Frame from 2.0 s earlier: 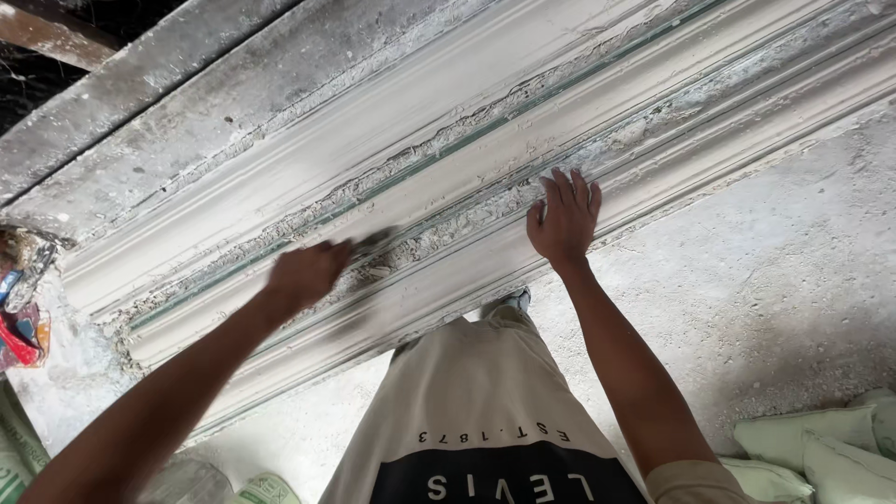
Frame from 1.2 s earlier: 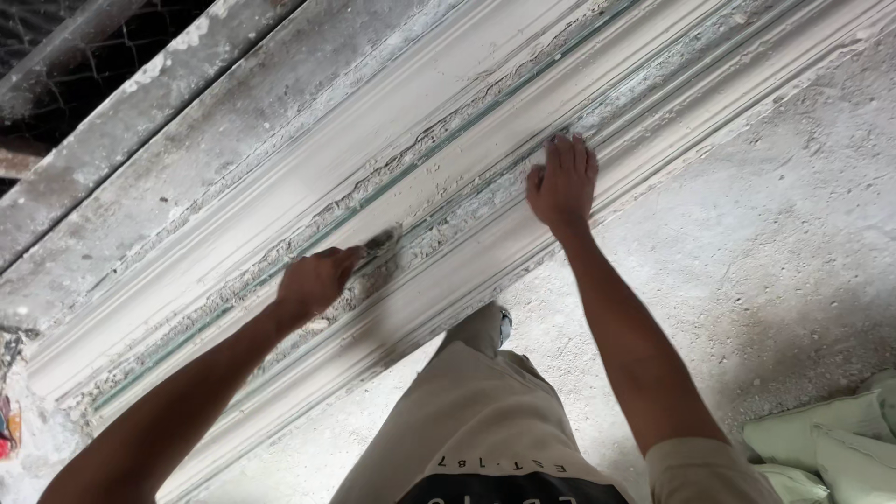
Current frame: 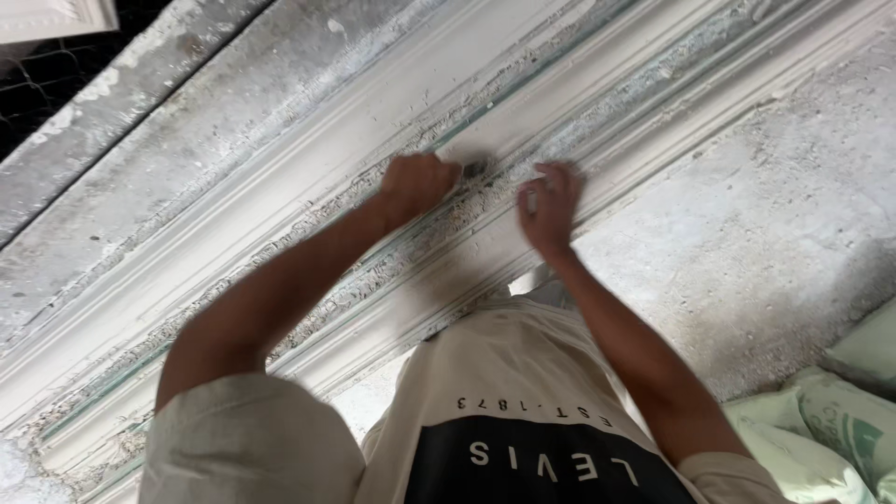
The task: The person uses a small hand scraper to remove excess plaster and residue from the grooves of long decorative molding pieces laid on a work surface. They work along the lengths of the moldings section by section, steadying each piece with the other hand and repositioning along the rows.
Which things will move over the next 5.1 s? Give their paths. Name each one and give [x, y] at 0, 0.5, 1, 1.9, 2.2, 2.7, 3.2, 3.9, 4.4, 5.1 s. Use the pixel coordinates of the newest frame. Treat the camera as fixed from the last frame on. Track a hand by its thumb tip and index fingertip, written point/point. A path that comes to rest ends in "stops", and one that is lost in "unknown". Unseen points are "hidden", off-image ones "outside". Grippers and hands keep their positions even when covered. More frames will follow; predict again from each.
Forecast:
small hand scraper with purple handle: [466, 169] [458, 178] [408, 212] [540, 123] [473, 174] [541, 126] [613, 71] [614, 70] [642, 46] [661, 43]
left hand: [448, 178]/[439, 179] [437, 196]/[437, 181] [416, 222]/[417, 201] [518, 143]/[524, 133] [457, 194]/[461, 170] [514, 155]/[527, 129] [594, 94]/[606, 77] [587, 97]/[599, 71] [614, 70]/[618, 52] [629, 77]/[648, 45]
right hand: [521, 187]/[527, 184] [682, 112]/[686, 99] [675, 60]/[695, 20] [683, 64]/[704, 26] [684, 63]/[702, 28] [689, 62]/[705, 27] [693, 60]/[715, 18] [686, 76]/[705, 30] outside outside

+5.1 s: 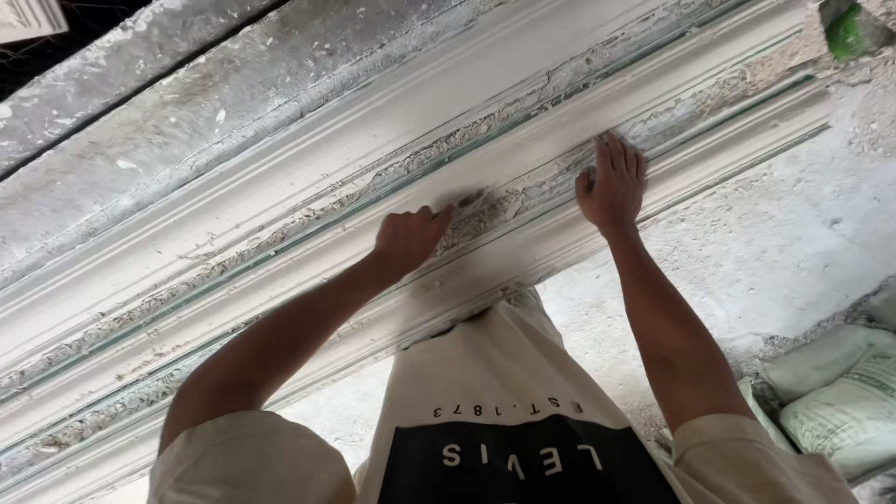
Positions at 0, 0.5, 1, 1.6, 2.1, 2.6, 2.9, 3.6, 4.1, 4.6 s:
small hand scraper with purple handle: [459, 204] [470, 203] [478, 203] [484, 191] [490, 183] [497, 181] [475, 224] [456, 241] [483, 223] [562, 173]
long narrow plaster molding with green edges: [224, 308] [224, 308] [224, 308] [224, 308] [224, 308] [224, 308] [224, 308] [297, 260] [304, 251] [306, 250]
left hand: [428, 229]/[447, 204] [443, 230]/[462, 200] [474, 219]/[484, 192] [465, 214]/[480, 187] [484, 203]/[484, 185] [488, 192]/[483, 179] [478, 236]/[473, 218] [453, 269]/[468, 244] [478, 240]/[492, 220] [544, 189]/[561, 170]
right hand: [582, 165]/[593, 129] [591, 163]/[595, 125] [593, 160]/[597, 124] [584, 163]/[596, 126] [609, 138]/[630, 90] [761, 28]/outside outside/[758, 17] outside outside outside

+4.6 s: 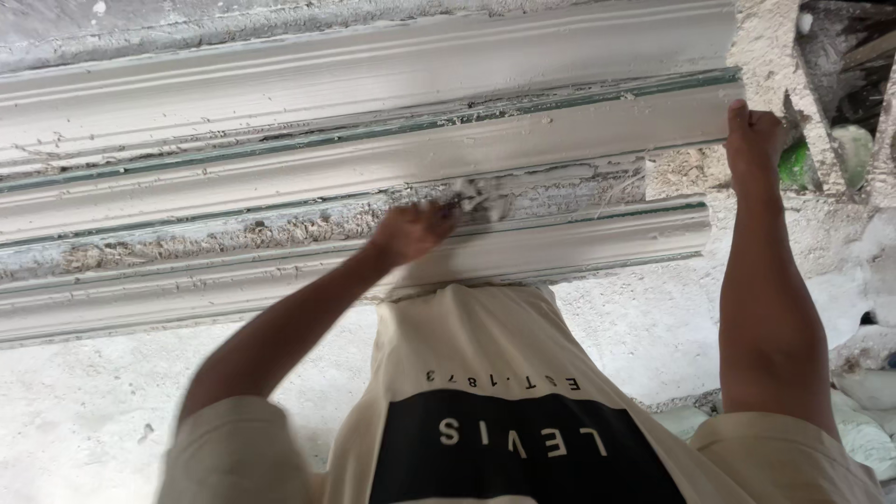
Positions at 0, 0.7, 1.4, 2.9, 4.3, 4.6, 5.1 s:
small hand scraper with purple handle: [459, 204] [527, 193] [443, 219] [539, 199] [694, 177] [649, 193] [457, 211]
long narrow plaster molding with green edges: [119, 200] [163, 198] [134, 204] [178, 202] stops
left hand: [439, 213]/[458, 201] [530, 200]/[545, 183] [438, 230]/[445, 215] [535, 214]/[548, 194] [683, 198]/[683, 177] [641, 212]/[657, 183] [443, 245]/[445, 209]
right hand: [734, 79]/[721, 129] [739, 80]/[735, 134] [707, 101]/[703, 136] [675, 173]/[712, 142] [701, 174]/[734, 151] [701, 186]/[734, 152] [694, 180]/[706, 154]

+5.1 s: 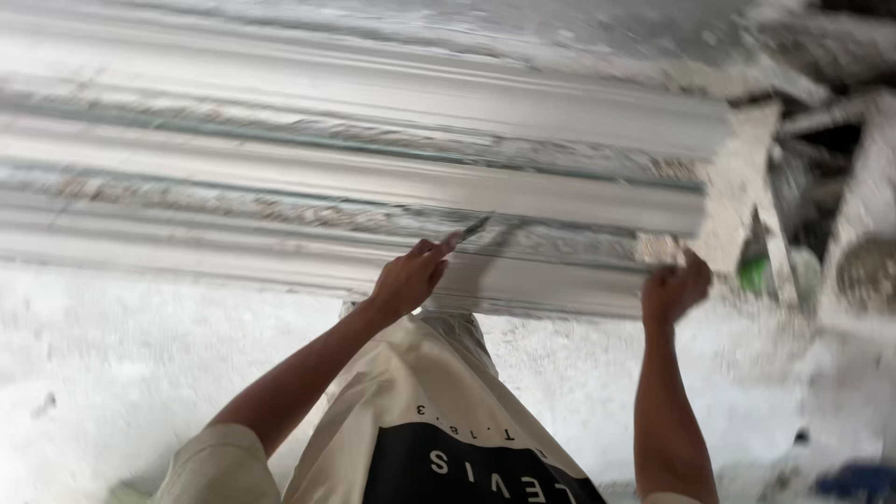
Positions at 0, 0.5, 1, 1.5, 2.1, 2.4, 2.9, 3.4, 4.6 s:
small hand scraper with purple handle: [462, 235] [240, 270] outside outside outside outside outside outside outside
left hand: [441, 264]/[451, 230] [250, 301]/[239, 285] outside outside outside outside outside outside outside
right hand: [675, 257]/[689, 236] [366, 250]/[368, 248] [99, 291]/[106, 287] outside outside outside outside outside outside

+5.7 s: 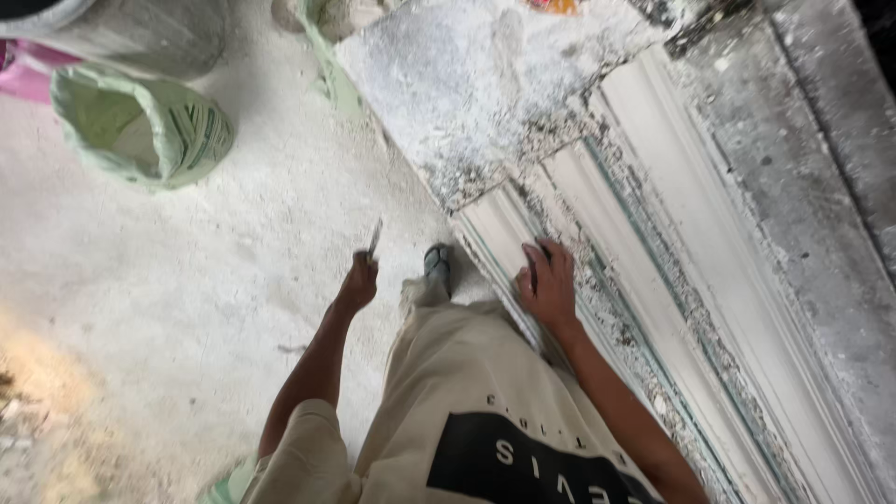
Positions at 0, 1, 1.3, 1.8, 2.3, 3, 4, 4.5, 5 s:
small hand scraper with purple handle: [372, 246] [384, 206] [544, 258] [546, 251] [544, 254] [601, 337] [713, 496] outside outside
left hand: [382, 259]/[377, 234] [398, 229]/[390, 211] [515, 253]/[527, 235] [539, 246]/[556, 249] [539, 238]/[552, 246] [595, 332]/[598, 326] [703, 501]/[710, 492] outside outside
right hand: [526, 272]/[527, 248] [591, 343]/[585, 352] [584, 377]/[605, 366] [570, 413]/[616, 426] [575, 422]/[630, 454] [581, 418]/[638, 453] [600, 477]/[614, 472] outside outside

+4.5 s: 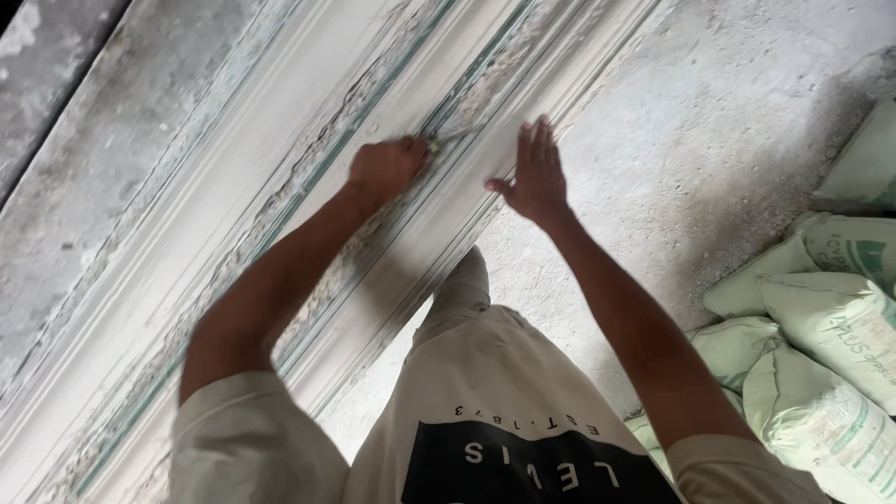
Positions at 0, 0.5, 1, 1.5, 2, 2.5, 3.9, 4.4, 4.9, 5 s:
small hand scraper with purple handle: [441, 140] [462, 126] [460, 132] [522, 36] [520, 229] [466, 257] [462, 113] outside outside outside
left hand: [434, 159]/[424, 148] [441, 149]/[447, 124] [433, 154]/[450, 128] [512, 58]/[514, 44] [532, 224]/[508, 239] [492, 261]/[491, 262] [443, 136]/[451, 113] outside outside outside
right hand: [476, 180]/[528, 113] [553, 117]/[588, 68] [576, 92]/[629, 20] [583, 56]/[596, 39] [510, 132]/[499, 131] [514, 101]/[491, 94] outside outside stops

